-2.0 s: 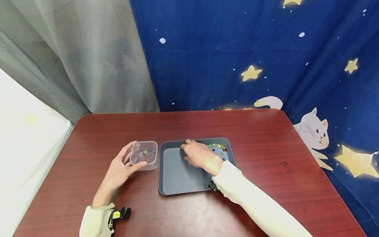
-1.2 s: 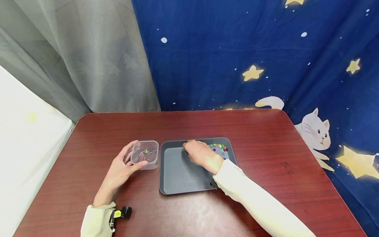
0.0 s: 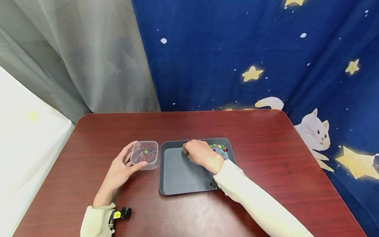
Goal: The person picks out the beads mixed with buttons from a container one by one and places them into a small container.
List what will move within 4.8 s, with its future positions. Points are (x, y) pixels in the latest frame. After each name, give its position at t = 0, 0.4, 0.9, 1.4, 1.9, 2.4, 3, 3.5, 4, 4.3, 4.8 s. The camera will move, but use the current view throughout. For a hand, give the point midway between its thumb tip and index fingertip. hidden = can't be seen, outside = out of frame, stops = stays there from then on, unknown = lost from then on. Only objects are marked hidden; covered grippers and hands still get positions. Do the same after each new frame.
small glass bead: hidden (182, 151) (176, 148) (172, 146) (169, 145) (164, 146) (159, 147) (157, 149) (155, 151) (154, 152) (152, 154)
right hand: (183, 155) (178, 153) (172, 150) (168, 148) (165, 148) (160, 148) (155, 149) (153, 151) (150, 153) (150, 154) (148, 156)

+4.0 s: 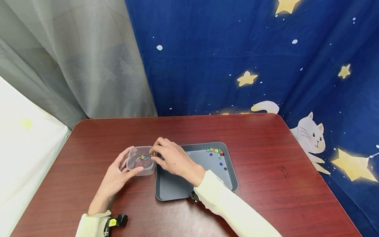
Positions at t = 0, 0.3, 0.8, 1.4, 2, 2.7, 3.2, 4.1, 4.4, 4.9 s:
right hand: (147, 157) (146, 159) (144, 161) (144, 163) (145, 163) (146, 162) (154, 155) (171, 150) (175, 149) (183, 147)

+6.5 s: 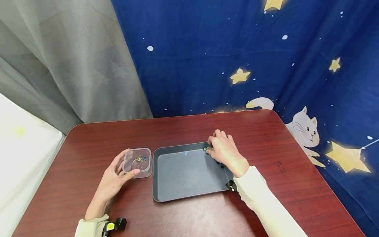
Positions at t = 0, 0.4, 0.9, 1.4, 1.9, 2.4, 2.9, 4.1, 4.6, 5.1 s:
small amber glass bead: hidden hidden hidden hidden hidden hidden hidden (212, 147) (207, 144) (203, 143)
right hand: (205, 149) (208, 149) (212, 151) (213, 153) (215, 155) (217, 156) (216, 157) (209, 151) (204, 147) (200, 146)

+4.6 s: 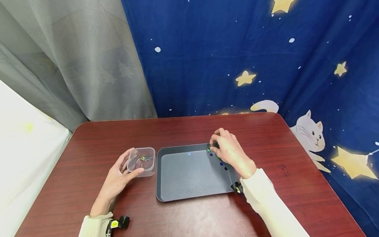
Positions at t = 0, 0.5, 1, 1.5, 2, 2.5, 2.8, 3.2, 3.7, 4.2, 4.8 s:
small amber glass bead: (211, 145) (208, 144) (203, 145) (196, 146) (191, 147) (186, 147) (184, 147) (182, 148) (179, 149) (176, 151) (171, 153)
right hand: (208, 148) (204, 147) (199, 148) (193, 149) (187, 150) (183, 150) (181, 150) (178, 151) (175, 151) (172, 153) (167, 155)

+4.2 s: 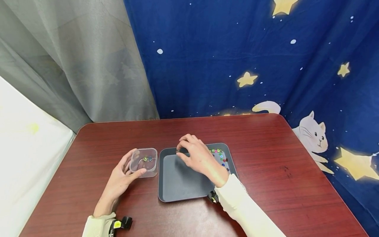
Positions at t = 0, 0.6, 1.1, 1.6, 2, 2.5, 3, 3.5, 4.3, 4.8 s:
small amber glass bead: (178, 151) (173, 153) (169, 155) (165, 157) (163, 159) (158, 161) (154, 163) (153, 163) (153, 159) (153, 159)
right hand: (174, 154) (169, 156) (165, 158) (161, 160) (158, 161) (153, 164) (149, 167) (148, 166) (149, 167) (153, 165)

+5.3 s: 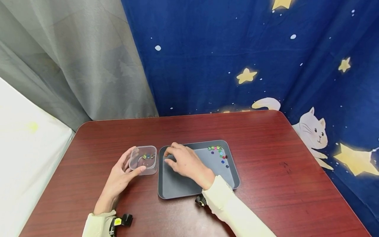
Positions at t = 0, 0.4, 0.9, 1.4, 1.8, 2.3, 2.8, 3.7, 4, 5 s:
small green glass bead: (210, 148) (210, 148) (210, 148) hidden hidden hidden hidden hidden (203, 156) (200, 157)
right hand: (161, 160) (166, 157) (173, 156) (182, 156) (188, 155) (196, 154) (200, 154) (204, 156) (202, 158) (198, 157)

